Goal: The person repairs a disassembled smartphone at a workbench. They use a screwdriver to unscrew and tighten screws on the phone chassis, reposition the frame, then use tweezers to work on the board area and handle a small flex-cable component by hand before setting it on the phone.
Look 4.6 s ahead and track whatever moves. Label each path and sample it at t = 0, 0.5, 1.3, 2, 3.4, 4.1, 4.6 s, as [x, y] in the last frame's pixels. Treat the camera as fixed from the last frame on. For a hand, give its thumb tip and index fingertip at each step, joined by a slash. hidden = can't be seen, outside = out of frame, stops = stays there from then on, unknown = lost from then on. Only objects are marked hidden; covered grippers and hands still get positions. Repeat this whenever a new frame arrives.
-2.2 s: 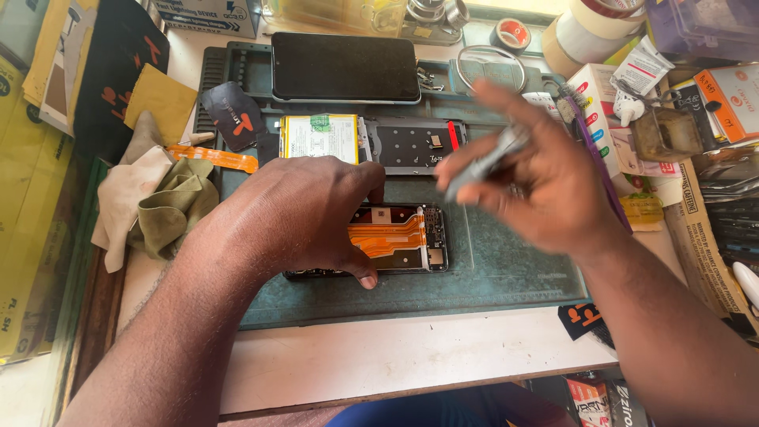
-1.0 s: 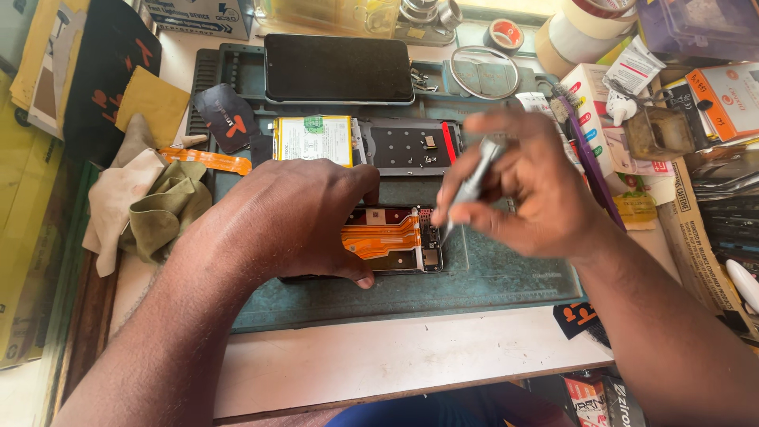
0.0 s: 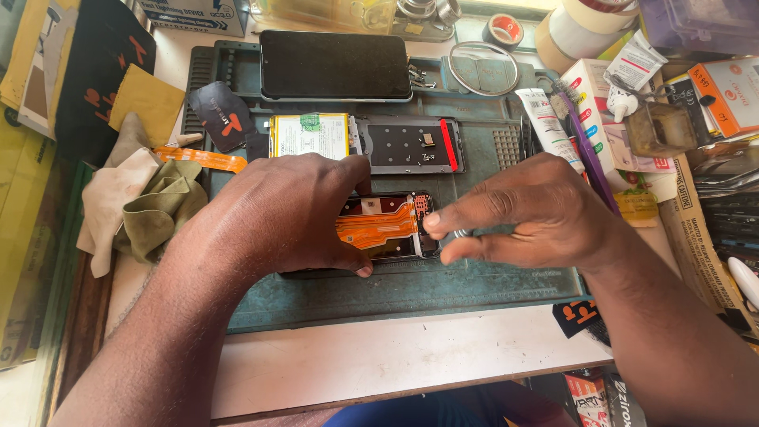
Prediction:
grey precision screwdriver: [452, 238] [440, 230] [408, 207] [486, 238] [453, 240] [461, 239] [481, 211]
open phone chassis with orange flex cable: [356, 230] [347, 232] [289, 219] [362, 240] [324, 243] [334, 241] [347, 238]
left hand: [363, 275]/[350, 193] [360, 277]/[347, 185] [296, 280]/[285, 170] [371, 291]/[354, 196] [338, 298]/[319, 190] [342, 299]/[321, 193] [362, 296]/[343, 194]
right hand: [449, 264]/[434, 219] [467, 274]/[437, 246] [417, 232]/[320, 131] [472, 261]/[439, 202] [465, 275]/[402, 187] [455, 305]/[413, 176] [470, 241]/[449, 129]

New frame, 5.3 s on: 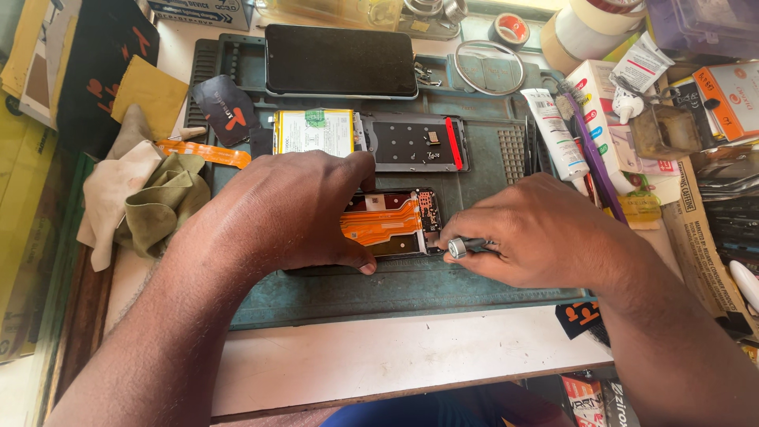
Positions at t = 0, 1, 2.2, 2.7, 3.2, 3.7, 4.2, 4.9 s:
grey precision screwdriver: [472, 247] [465, 254] [391, 1] outside outside [365, 175] [345, 195] [300, 184]
open phone chassis with orange flex cable: [361, 225] [325, 237] [145, 187] [186, 245] [276, 239] [248, 227] [234, 231] [195, 224]
left hand: [370, 273]/[359, 186] [330, 284]/[327, 195] [170, 288]/[169, 96] [197, 339]/[195, 164] [283, 275]/[286, 179] [253, 263]/[240, 181] [228, 271]/[224, 191] [197, 266]/[192, 174]
right hand: [457, 261]/[447, 243] [453, 273]/[463, 271] [391, 96]/outside unknown

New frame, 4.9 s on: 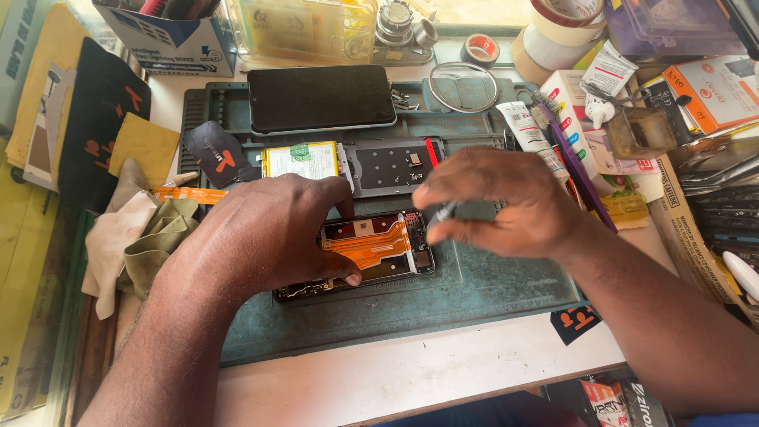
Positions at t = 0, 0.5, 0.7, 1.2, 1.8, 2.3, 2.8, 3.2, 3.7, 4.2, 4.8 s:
grey precision screwdriver: [440, 218] [433, 208] [426, 207] [406, 206] [362, 198] [343, 173] [338, 188] [331, 185] [311, 178] [319, 180] [344, 178]
open phone chassis with orange flex cable: [352, 253] [345, 251] [338, 251] [319, 251] [281, 244] [261, 230] [266, 229] [259, 232] [246, 227] [237, 228] [265, 232]
left hand: [362, 282]/[342, 217] [352, 278]/[334, 215] [344, 282]/[327, 216] [322, 282]/[326, 215] [295, 283]/[301, 204] [276, 246]/[287, 184] [285, 240]/[279, 189] [278, 241]/[274, 189] [263, 238]/[262, 183] [252, 232]/[253, 182] [271, 231]/[286, 183]
right hand: [429, 240]/[412, 201] [438, 229]/[415, 179] [442, 210]/[402, 173] [417, 222]/[378, 172] [374, 215]/[320, 160] [344, 204]/[297, 122] [361, 180]/[290, 136] [338, 199]/[294, 147] [333, 189]/[273, 132] [352, 172]/[275, 141] [354, 198]/[310, 129]

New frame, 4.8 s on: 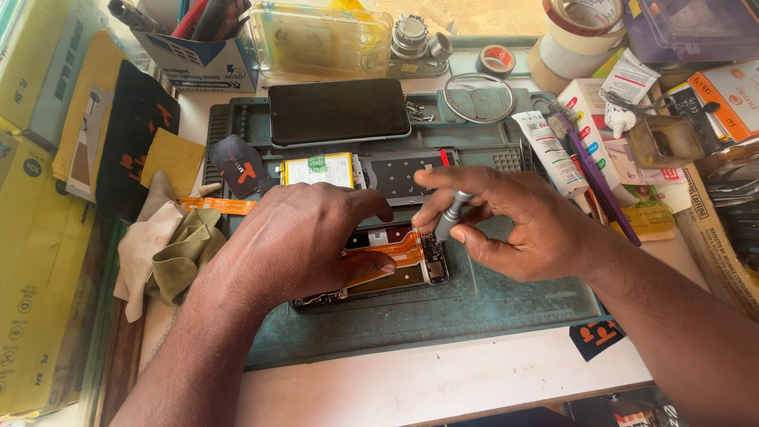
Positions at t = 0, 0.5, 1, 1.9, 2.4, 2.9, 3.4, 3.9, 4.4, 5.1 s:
grey precision screwdriver: [451, 216] [454, 222] [463, 219] [463, 224] [464, 220] [462, 218] [461, 215] [471, 187] [467, 187] [465, 200]
open phone chassis with orange flex cable: [368, 263] [379, 261] [389, 254] [390, 253] [389, 252] [387, 251] [388, 251] [382, 252] stops
left hand: [375, 263]/[384, 217] [385, 257]/[393, 213] [397, 251]/[403, 206] [401, 252]/[399, 205] [400, 251]/[399, 205] [395, 251]/[396, 207] [400, 251]/[402, 204] [391, 254]/[392, 207] [387, 253]/[394, 204] [388, 257]/[393, 210]
right hand: [454, 233]/[424, 173] [456, 239]/[430, 178] [455, 241]/[442, 183] [468, 224]/[435, 200] [473, 232]/[441, 197] [465, 245]/[441, 187] [462, 232]/[441, 183] [465, 211]/[460, 122] [456, 212]/[447, 144] [450, 226]/[443, 167]

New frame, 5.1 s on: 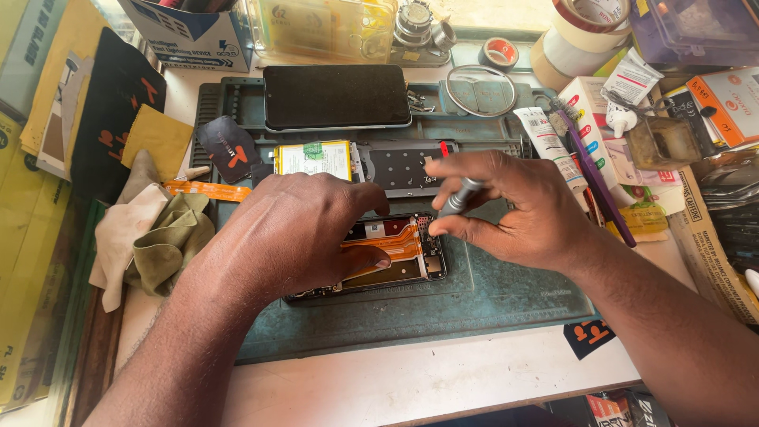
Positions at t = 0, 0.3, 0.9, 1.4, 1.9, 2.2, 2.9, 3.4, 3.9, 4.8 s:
grey precision screwdriver: [457, 203] [458, 212] [449, 210] [446, 202] [442, 206] [439, 211] [440, 189] [432, 179] [434, 184] [424, 180]
open phone chassis with orange flex cable: [364, 254] [362, 256] [357, 258] [351, 261] [347, 261] [346, 261] [337, 261] [336, 260] [335, 262] [326, 270]
left hand: [373, 259]/[381, 210] [376, 258]/[375, 212] [364, 260]/[373, 212] [347, 259]/[367, 211] [365, 272]/[361, 216] [363, 273]/[363, 222] [350, 277]/[349, 223] [352, 291]/[349, 228] [355, 294]/[351, 228] [342, 300]/[336, 236]
right hand: [439, 230]/[435, 167] [450, 237]/[428, 196] [446, 229]/[423, 178] [448, 220]/[423, 166] [438, 224]/[417, 166] [460, 201]/[399, 175] [442, 216]/[425, 116] [428, 203]/[412, 120] [415, 203]/[400, 140] [413, 206]/[401, 119]

